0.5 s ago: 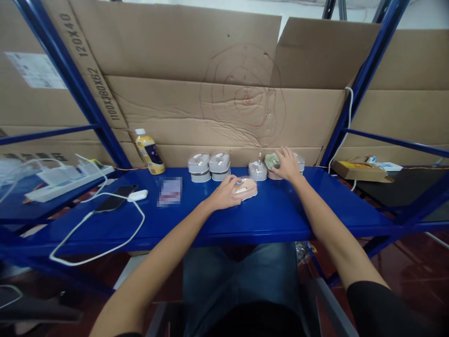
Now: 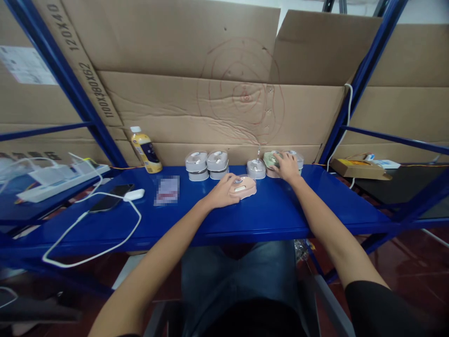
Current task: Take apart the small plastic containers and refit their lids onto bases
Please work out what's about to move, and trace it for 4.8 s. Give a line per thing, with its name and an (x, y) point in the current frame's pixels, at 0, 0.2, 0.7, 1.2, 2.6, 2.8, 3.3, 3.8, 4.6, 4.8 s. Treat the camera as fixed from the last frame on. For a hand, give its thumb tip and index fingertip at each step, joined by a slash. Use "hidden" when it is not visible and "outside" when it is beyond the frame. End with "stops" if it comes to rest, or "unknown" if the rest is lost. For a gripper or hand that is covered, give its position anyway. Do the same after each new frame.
clear plastic lid: hidden hidden hidden hidden hidden hidden hidden hidden (244, 183) (260, 170)
right hand: (272, 166)/(274, 155) (273, 165)/(274, 155) (274, 163)/(273, 155) (274, 163)/(273, 156) (263, 152)/(274, 153) (266, 153)/(278, 150) (265, 157)/(277, 153) (265, 157)/(278, 154) (244, 192)/(244, 175) (256, 173)/(257, 167)

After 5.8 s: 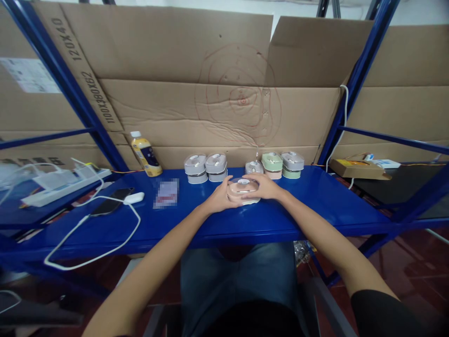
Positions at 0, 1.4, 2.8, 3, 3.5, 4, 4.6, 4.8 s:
pink plastic container: (243, 191) (237, 171) stops
gray plastic container: (216, 162) (217, 160) (243, 195) (241, 193) (242, 191) (239, 186) (242, 193) (241, 192)
clear plastic lid: hidden hidden (244, 192) (242, 191) (263, 166) (266, 164) (243, 191) (242, 189)
left hand: (242, 205)/(234, 176) (227, 166)/(223, 158) (242, 209)/(247, 185) (243, 210)/(240, 178) (238, 199)/(242, 192) (235, 194)/(237, 185) (244, 206)/(239, 178) (243, 204)/(240, 179)
right hand: (243, 197)/(241, 178) (254, 175)/(254, 172) (244, 206)/(239, 183) (241, 206)/(239, 182) (258, 171)/(261, 163) (259, 171)/(261, 162) (243, 205)/(237, 182) (242, 205)/(237, 182)

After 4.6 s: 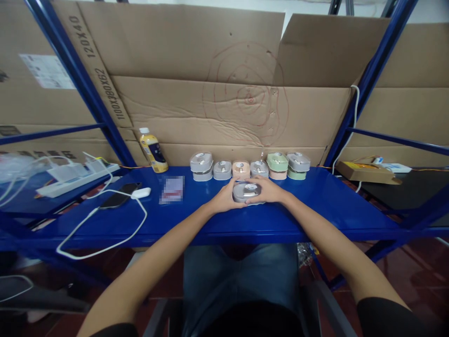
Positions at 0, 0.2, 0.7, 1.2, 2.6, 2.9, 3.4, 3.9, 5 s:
gray plastic container: (247, 192) (246, 192) (243, 185) (258, 159) (261, 161) stops
gray plastic container: (222, 170) (222, 170) (222, 170) (222, 170) (247, 194) (247, 191) (234, 173) (244, 192) (233, 158)
clear plastic lid: hidden hidden hidden hidden (247, 191) (249, 185) (270, 167) (252, 184) hidden
left hand: (248, 206)/(243, 177) (247, 204)/(245, 179) (241, 196)/(241, 176) (264, 164)/(252, 156) (245, 208)/(243, 188) (246, 205)/(246, 178) (231, 181)/(233, 177) (245, 203)/(241, 179) (239, 164)/(223, 158)
right hand: (247, 204)/(242, 181) (247, 204)/(242, 181) (248, 191)/(247, 171) (289, 153)/(280, 156) (248, 206)/(242, 180) (247, 196)/(246, 176) (264, 171)/(266, 163) (252, 197)/(247, 175) (278, 158)/(269, 161)

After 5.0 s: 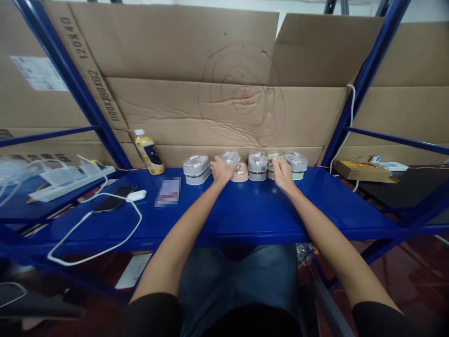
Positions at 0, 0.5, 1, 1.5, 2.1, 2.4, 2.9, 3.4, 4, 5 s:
gray plastic container: (229, 159) (241, 162) stops
gray plastic container: (196, 165) (196, 165) (199, 164) (206, 154) (242, 192) (244, 195) (233, 174) (240, 192) (244, 194) (221, 171)
clear plastic lid: hidden hidden hidden hidden (243, 190) (256, 175) (267, 167) (254, 180) (245, 192) hidden
left hand: (236, 165)/(220, 159) (235, 157)/(225, 155) (209, 168)/(191, 161) (213, 163)/(198, 151) (246, 206)/(245, 176) (243, 206)/(245, 186) (227, 181)/(229, 177) (240, 202)/(240, 182) (247, 209)/(245, 179) (213, 177)/(214, 170)
right hand: (274, 158)/(266, 161) (276, 157)/(267, 162) (273, 159)/(265, 164) (271, 160)/(264, 165) (241, 207)/(236, 179) (252, 184)/(252, 169) (262, 171)/(264, 163) (250, 193)/(248, 174) (242, 208)/(236, 184) (246, 187)/(246, 178)

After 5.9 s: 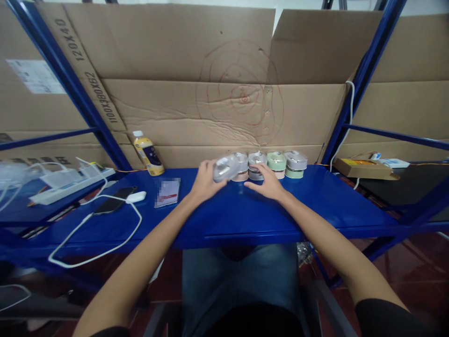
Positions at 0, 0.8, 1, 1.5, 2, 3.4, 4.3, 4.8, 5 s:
pink plastic container: (241, 176) (241, 176) (241, 176) (241, 176) (241, 176) (241, 176) (238, 176) (229, 176) (220, 177)
gray plastic container: (257, 159) (257, 159) (257, 159) (257, 159) (257, 159) (257, 159) (257, 161) (248, 162) (238, 162)
gray plastic container: (241, 160) (241, 160) (241, 160) (241, 160) (241, 160) (241, 160) (238, 162) (228, 161) (219, 162)
gray plastic container: hidden (218, 171) (218, 171) (218, 171) (218, 171) (218, 171) (222, 176) (211, 176) (202, 177)
gray plastic container: (226, 168) (245, 196) (245, 194) (233, 175) (243, 193) (241, 197) (219, 163) (209, 162) (200, 164)
gray plastic container: (255, 175) (255, 175) (255, 175) (255, 175) hidden hidden (257, 175) (248, 176) (240, 177)
green plastic container: (276, 160) (276, 160) (276, 160) (276, 160) (276, 160) (276, 160) (276, 161) (266, 161) (258, 161)
pink plastic container: (279, 174) (279, 174) (279, 174) (279, 174) (279, 174) (279, 174) (275, 175) (266, 175) (258, 176)
gray plastic container: (296, 160) (296, 160) (296, 160) (296, 160) (296, 160) (296, 160) (295, 160) (285, 160) (277, 160)
green plastic container: (295, 173) (295, 173) (295, 173) (295, 173) (295, 173) (295, 173) (294, 174) (284, 174) (276, 175)
clear plastic lid: (226, 167) (259, 176) (270, 168) (272, 165) (248, 188) (245, 192) hidden hidden hidden
left hand: (226, 179)/(219, 162) (245, 207)/(246, 184) (243, 204)/(247, 195) (230, 185)/(231, 180) (246, 208)/(237, 175) (241, 207)/(239, 178) (215, 158)/(209, 159) (201, 160)/(202, 162) (192, 160)/(192, 163)
right hand: (245, 186)/(247, 167) (252, 185)/(251, 171) (261, 173)/(263, 164) (263, 169)/(265, 160) (246, 202)/(237, 179) (250, 186)/(246, 173) (306, 156)/(305, 158) unknown

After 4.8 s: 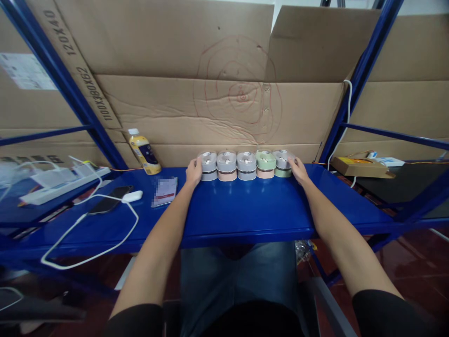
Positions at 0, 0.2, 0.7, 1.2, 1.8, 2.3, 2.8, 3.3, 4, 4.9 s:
pink plastic container: (227, 175) (219, 176) stops
gray plastic container: (246, 160) (237, 161) stops
gray plastic container: (227, 160) (217, 161) stops
gray plastic container: (209, 175) (200, 176) (195, 177) stops
gray plastic container: (208, 161) (198, 162) (194, 162) stops
gray plastic container: (247, 175) (239, 176) stops
green plastic container: (265, 159) (257, 160) stops
pink plastic container: (265, 173) (257, 174) stops
gray plastic container: (283, 158) (276, 159) (272, 159) (281, 143) (242, 191) (242, 193) (227, 176) (239, 187) (243, 191) (306, 177)
green plastic container: (283, 172) (275, 173) (269, 169) stops
clear plastic lid: hidden hidden hidden (282, 141) (243, 188) (256, 176) (269, 174) (267, 171) (244, 189) (306, 174)
left hand: (199, 159)/(200, 161) (189, 159)/(190, 162) (189, 159)/(186, 161) (192, 155)/(181, 151) (240, 207)/(239, 179) (242, 204)/(242, 183) (224, 184)/(224, 183) (237, 194)/(237, 188) (245, 207)/(238, 176) (243, 200)/(240, 182)

